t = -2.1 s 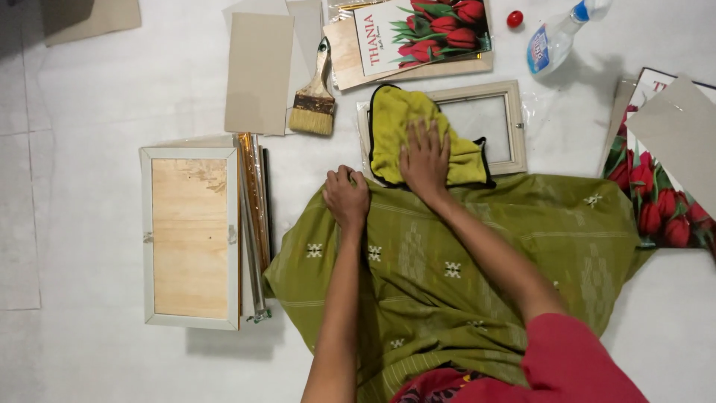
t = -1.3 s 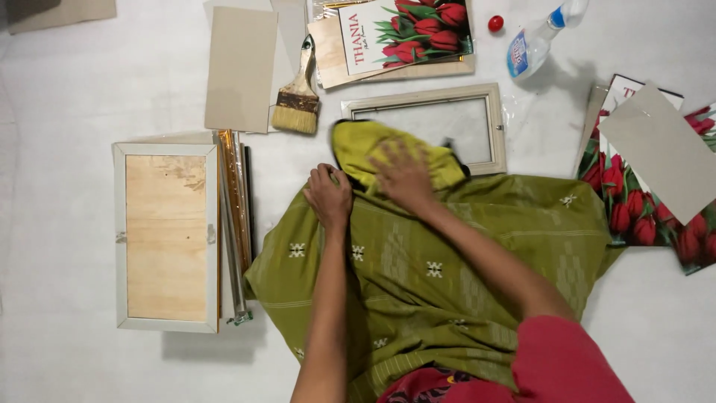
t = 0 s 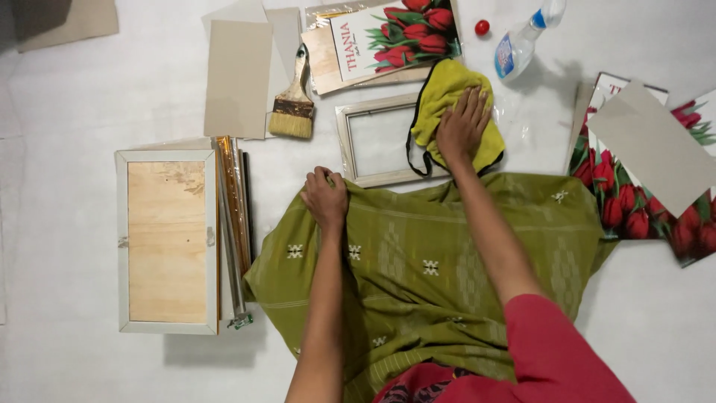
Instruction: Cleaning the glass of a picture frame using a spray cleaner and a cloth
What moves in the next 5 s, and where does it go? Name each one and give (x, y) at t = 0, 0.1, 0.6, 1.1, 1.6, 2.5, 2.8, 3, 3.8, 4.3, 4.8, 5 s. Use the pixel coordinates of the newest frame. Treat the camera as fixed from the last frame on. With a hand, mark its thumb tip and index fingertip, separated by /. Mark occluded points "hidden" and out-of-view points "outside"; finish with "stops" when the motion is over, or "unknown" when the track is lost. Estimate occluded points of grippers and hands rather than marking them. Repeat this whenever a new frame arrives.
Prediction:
yellow cloth with black trim: (456, 118) (453, 116) (410, 127) (401, 144) (366, 131) (427, 149) (379, 167) (437, 146) (362, 135) (424, 134) (403, 121) (420, 140)
right hand: (449, 108)/(467, 87) (444, 111)/(463, 91) (393, 116)/(399, 95) (388, 153)/(393, 131) (342, 131)/(340, 111) (408, 168)/(398, 147) (357, 179)/(347, 161) (426, 154)/(419, 135) (337, 131)/(332, 115) (407, 129)/(409, 105) (385, 114)/(388, 92) (409, 141)/(421, 116)

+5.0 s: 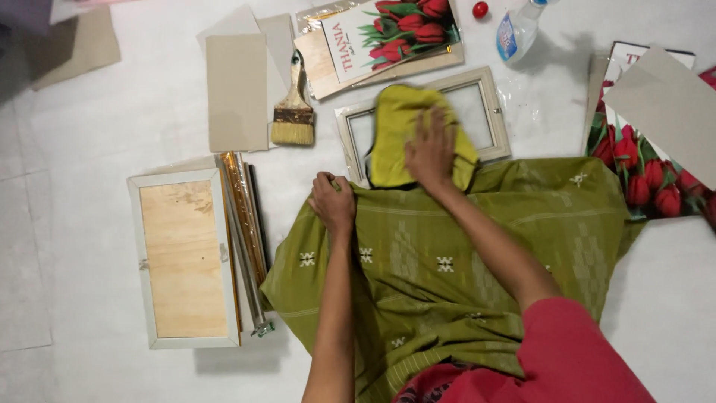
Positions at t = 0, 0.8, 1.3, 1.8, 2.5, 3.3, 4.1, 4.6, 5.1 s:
yellow cloth with black trim: (420, 137) (450, 112) (473, 86) (434, 136) (408, 146) (408, 149) (423, 118) (437, 126) (459, 104)
right hand: (408, 138)/(418, 112) (455, 102)/(471, 82) (457, 75)/(474, 50) (418, 152)/(416, 128) (394, 167)/(379, 148) (390, 173)/(381, 158) (404, 117)/(406, 90) (422, 131)/(424, 108) (440, 94)/(458, 68)

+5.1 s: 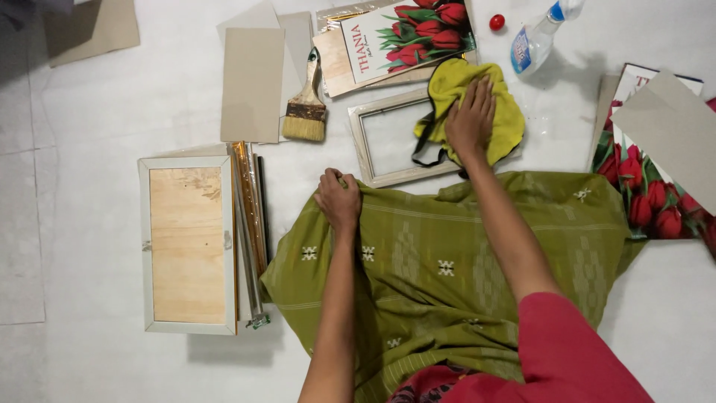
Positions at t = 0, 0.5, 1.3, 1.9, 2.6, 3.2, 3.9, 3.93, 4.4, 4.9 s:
yellow cloth with black trim: (472, 114) (483, 136) (488, 127) (487, 130) (424, 150) (408, 170) (429, 165) (427, 168) (439, 149) (393, 161)
left hand: (345, 176)/(341, 176) (345, 175)/(340, 175) (350, 173)/(349, 172) (357, 176)/(356, 173) (344, 176)/(336, 174) stops
right hand: (455, 102)/(474, 79) (468, 142)/(468, 116) (487, 136)/(495, 116) (490, 142)/(494, 122) (417, 164)/(409, 153) (394, 191)/(381, 177) (413, 195)/(406, 174) (411, 196)/(400, 181) (428, 157)/(421, 139) (363, 172)/(352, 158)

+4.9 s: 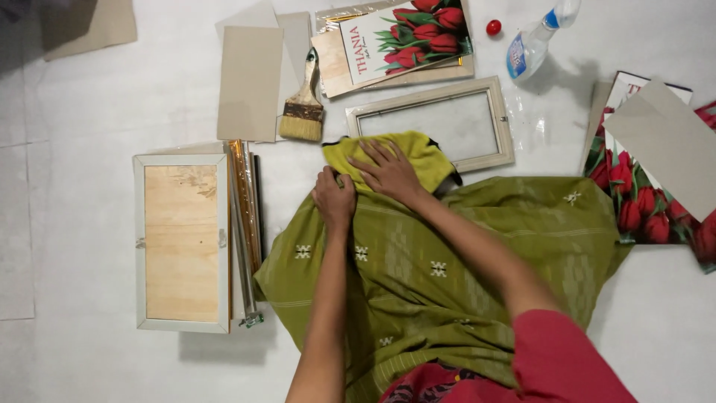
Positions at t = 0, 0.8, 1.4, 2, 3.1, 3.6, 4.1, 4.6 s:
yellow cloth with black trim: (392, 163) (419, 150) (397, 157) (483, 162) (618, 167) stops
grey cardboard sheet: (667, 148) (667, 148) (667, 148) (667, 148) (667, 148) outside (710, 165) outside
left hand: (343, 175)/(338, 174) (341, 176)/(337, 176) (341, 174)/(338, 175) (344, 177)/(339, 176) (361, 180)/(357, 171) (354, 176)/(334, 195) (342, 180)/(325, 198) (338, 181)/(319, 193)
right hand: (363, 172)/(352, 158) (406, 140)/(403, 120) (368, 154)/(365, 137) (513, 163)/(497, 154) (503, 183)/(518, 171) outside outside outside

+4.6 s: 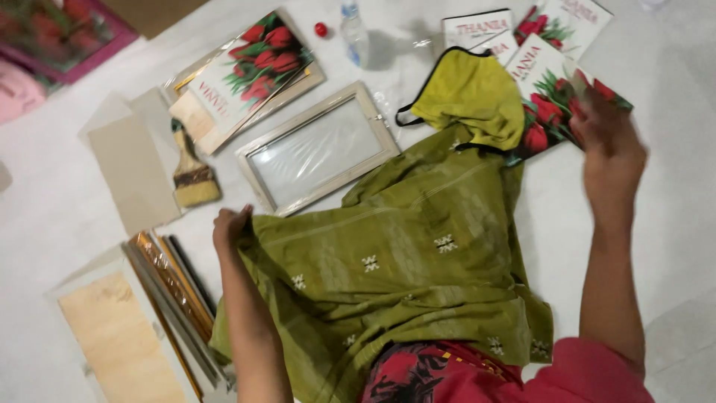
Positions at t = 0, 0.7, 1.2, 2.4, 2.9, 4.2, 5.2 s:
grey cardboard sheet: (582, 90) (346, 199) (395, 98) (310, 147) stops
clear plastic sheet: (431, 47) (431, 47) (431, 47) (431, 47) (431, 47) (450, 61) (387, 64)
left hand: (249, 207)/(239, 225) (279, 223)/(282, 222) (244, 200)/(212, 201) (240, 208)/(199, 198) (239, 206)/(199, 197) (239, 205)/(198, 196) (231, 208)/(190, 198)
right hand: (584, 122)/(584, 114) (391, 207)/(390, 192) (428, 107)/(429, 90) (327, 164)/(325, 143) (328, 134)/(328, 117) (426, 81)/(437, 83) (386, 67)/(396, 59)

